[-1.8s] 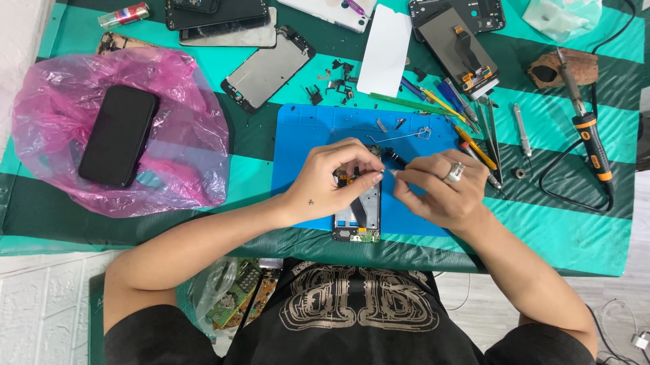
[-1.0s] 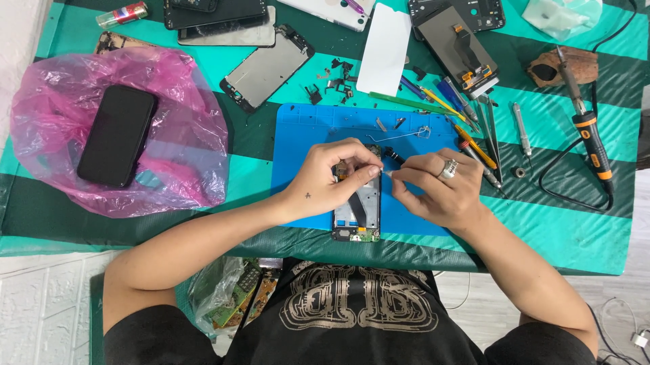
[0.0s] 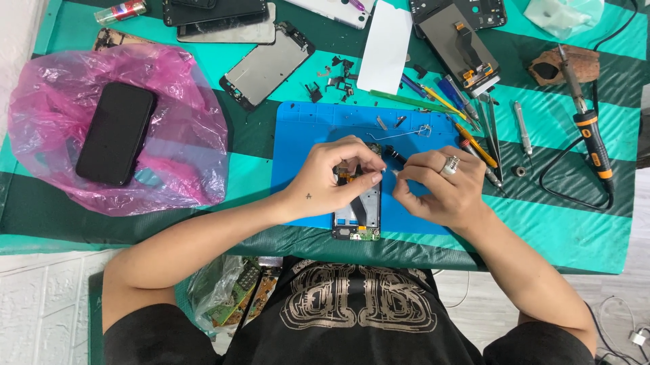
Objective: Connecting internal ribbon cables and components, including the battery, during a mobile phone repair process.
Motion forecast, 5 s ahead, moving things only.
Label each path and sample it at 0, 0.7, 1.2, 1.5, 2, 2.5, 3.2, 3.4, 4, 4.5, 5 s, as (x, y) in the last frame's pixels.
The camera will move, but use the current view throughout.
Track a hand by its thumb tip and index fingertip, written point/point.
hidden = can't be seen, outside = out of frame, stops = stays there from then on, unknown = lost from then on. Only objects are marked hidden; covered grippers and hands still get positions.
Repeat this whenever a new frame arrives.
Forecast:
tiny silver phone component: (395, 172) (396, 177) (394, 177) (394, 176) (395, 175) (395, 176) (396, 174) (400, 174) (408, 176) (405, 174) (395, 173)
left hand: (377, 176)/(383, 170) (380, 181)/(378, 172) (378, 173)/(378, 173) (375, 164)/(379, 172) (372, 158)/(378, 175) (374, 161)/(382, 167) (384, 183)/(378, 182) (386, 186)/(377, 183) (379, 162)/(385, 167) (376, 160)/(384, 158) (379, 167)/(390, 164)
right hand: (401, 165)/(401, 178) (400, 170)/(403, 183) (399, 169)/(402, 181) (399, 170)/(401, 181) (400, 169)/(402, 182) (400, 170)/(402, 180) (402, 169)/(405, 181) (404, 170)/(409, 180) (416, 175)/(411, 182) (411, 173)/(410, 181) (403, 168)/(406, 181)

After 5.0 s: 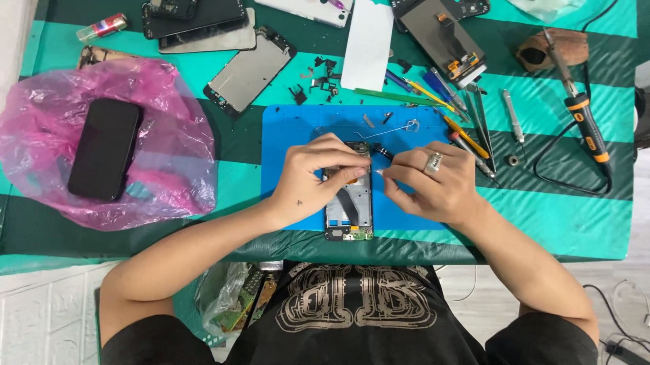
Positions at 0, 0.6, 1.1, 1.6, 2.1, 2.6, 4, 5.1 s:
tiny silver phone component: (379, 171) (372, 173) (369, 173) (368, 174) (365, 168) (368, 171) stops
left hand: (362, 166)/(372, 162) (365, 172)/(371, 167) (366, 177)/(369, 167) (367, 176)/(370, 171) (363, 173)/(369, 158) (363, 171)/(370, 159) (364, 175)/(362, 174) (358, 173)/(358, 173)
right hand: (386, 166)/(390, 178) (380, 168)/(384, 179) (375, 172)/(381, 181) (376, 171)/(379, 178) (374, 171)/(370, 165) (372, 171)/(378, 173) stops

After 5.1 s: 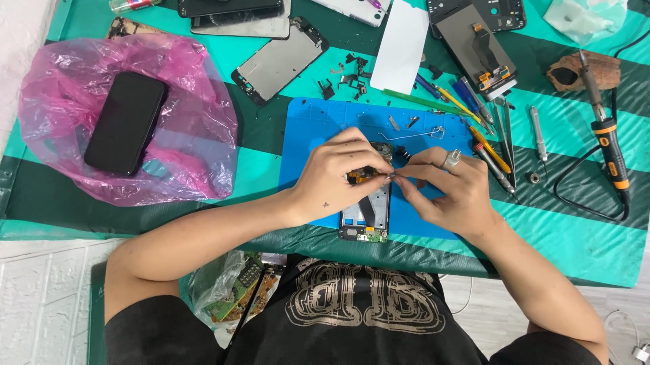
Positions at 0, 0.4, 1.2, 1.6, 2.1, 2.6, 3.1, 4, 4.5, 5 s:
left hand: (385, 174)/(385, 174) (386, 175)/(388, 172) (388, 172)/(389, 173) (388, 172)/(388, 178) (392, 175)/(390, 182) (387, 166)/(387, 170) (383, 154)/(390, 161) stops
right hand: (400, 172)/(402, 177) (402, 171)/(405, 176) (404, 165)/(402, 168) (400, 171)/(402, 178) (400, 177)/(403, 189) (402, 170)/(404, 164) (406, 168)/(408, 174) (386, 178)/(394, 181) stops

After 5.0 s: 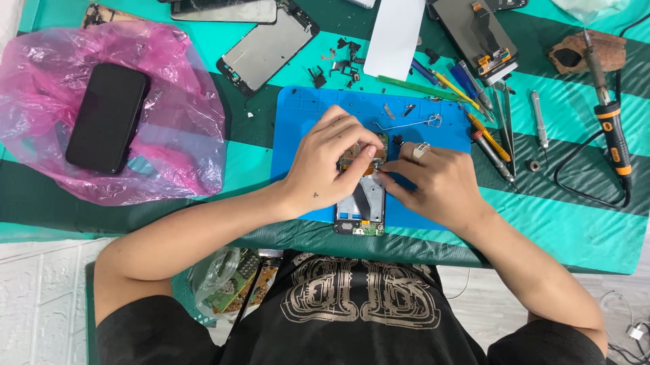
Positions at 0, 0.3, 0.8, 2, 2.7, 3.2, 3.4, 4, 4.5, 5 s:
tiny silver phone component: (377, 169) (376, 166) (377, 164) (389, 164) (392, 170) (392, 169) (391, 168) (392, 174) hidden hidden
left hand: (372, 145)/(380, 151) (372, 145)/(380, 151) (373, 145)/(380, 153) (384, 161)/(382, 168) (389, 165)/(386, 173) (389, 165)/(385, 168) (389, 165)/(383, 168) (390, 172)/(386, 171) (392, 175)/(385, 175) (386, 171)/(385, 171)
right hand: (382, 167)/(387, 172) (381, 166)/(387, 168) (381, 164)/(381, 162) (397, 164)/(393, 164) (393, 165)/(398, 164) (393, 164)/(395, 166) (394, 167)/(396, 168) (395, 169)/(397, 171) (397, 164)/(400, 166) (397, 173)/(401, 176)

